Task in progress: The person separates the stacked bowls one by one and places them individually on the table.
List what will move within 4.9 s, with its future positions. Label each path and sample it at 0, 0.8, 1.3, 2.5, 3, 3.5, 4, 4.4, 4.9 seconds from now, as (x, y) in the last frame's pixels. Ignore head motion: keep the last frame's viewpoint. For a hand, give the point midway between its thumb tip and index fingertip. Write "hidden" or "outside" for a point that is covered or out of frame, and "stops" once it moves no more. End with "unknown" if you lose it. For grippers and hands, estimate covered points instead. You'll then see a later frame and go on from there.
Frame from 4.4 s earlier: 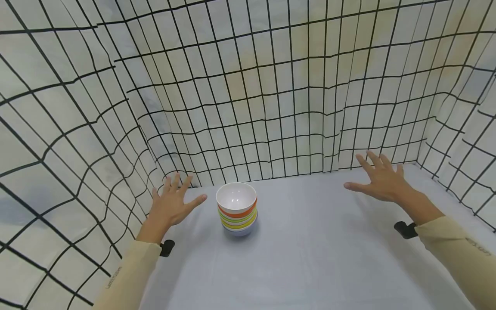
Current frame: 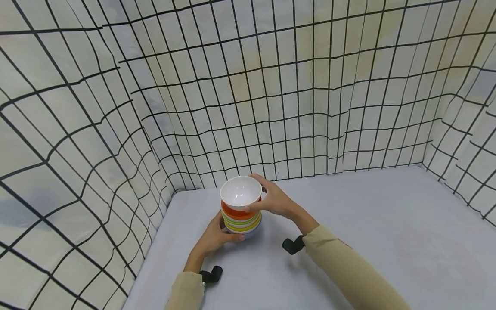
white bowl: (241, 192) (274, 181) (302, 182) (347, 183) (358, 186) (362, 186) (363, 182) (364, 179) (365, 176)
right hand: (236, 190) (267, 181) (294, 183) (339, 183) (349, 187) (353, 187) (354, 183) unknown

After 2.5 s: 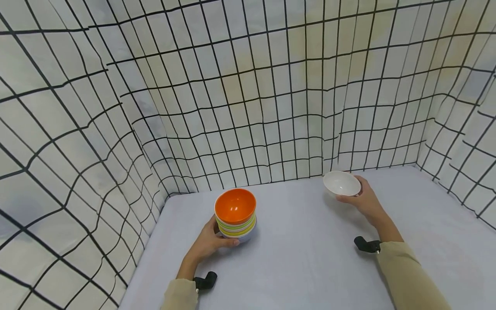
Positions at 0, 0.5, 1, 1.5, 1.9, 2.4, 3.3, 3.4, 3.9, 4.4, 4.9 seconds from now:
white bowl: (342, 184) (353, 188) (357, 187) (358, 184) (359, 181) stops
right hand: (334, 185) (344, 189) (348, 188) (349, 184) unknown

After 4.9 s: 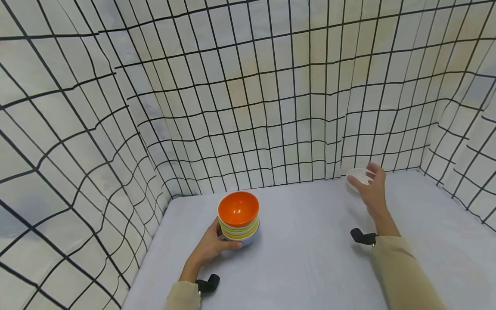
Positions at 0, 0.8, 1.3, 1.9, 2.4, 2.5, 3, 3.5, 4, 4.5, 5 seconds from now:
orange bowl: (239, 209) (239, 209) (239, 209) (239, 209) (238, 209) (238, 209) (238, 209) (240, 206) (253, 196) (272, 194) (285, 189)
right hand: (349, 169) (280, 186) (255, 207) (241, 209) (234, 208) (233, 207) (231, 206) (232, 205) (244, 196) (263, 193) (276, 188)

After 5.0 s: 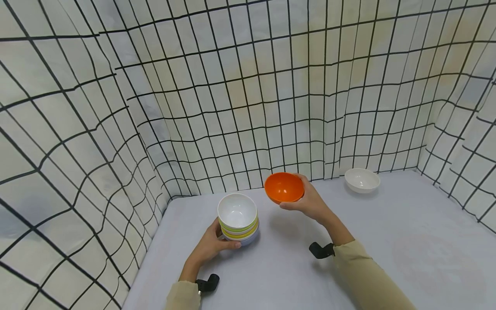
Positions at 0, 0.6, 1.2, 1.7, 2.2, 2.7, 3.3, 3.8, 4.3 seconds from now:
orange bowl: (284, 189) (293, 188) (308, 191) (318, 192) (323, 190) (324, 187) stops
right hand: (275, 188) (283, 188) (298, 191) (309, 192) (314, 192) (316, 187) stops

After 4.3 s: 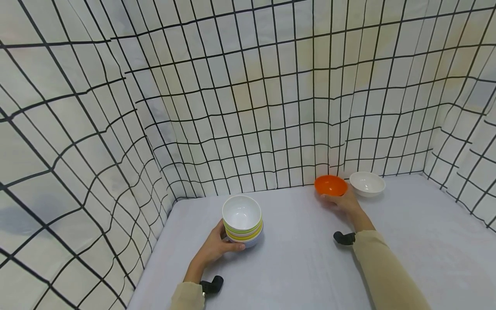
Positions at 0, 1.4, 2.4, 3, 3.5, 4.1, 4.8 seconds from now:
right hand: (323, 188) (328, 191) (291, 182) (252, 209) (241, 215) (237, 213) (238, 209)

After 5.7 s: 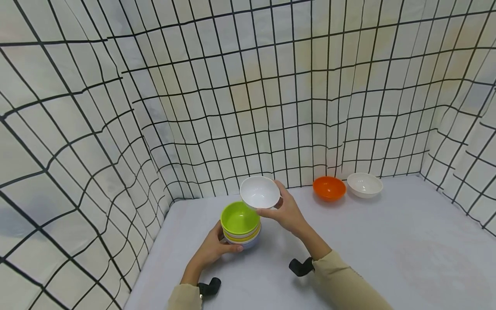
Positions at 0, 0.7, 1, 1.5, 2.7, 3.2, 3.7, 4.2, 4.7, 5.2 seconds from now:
white bowl: (260, 193) (281, 185) (284, 189) (290, 198) (293, 194) stops
right hand: (253, 194) (275, 186) (279, 190) (283, 199) (286, 195) stops

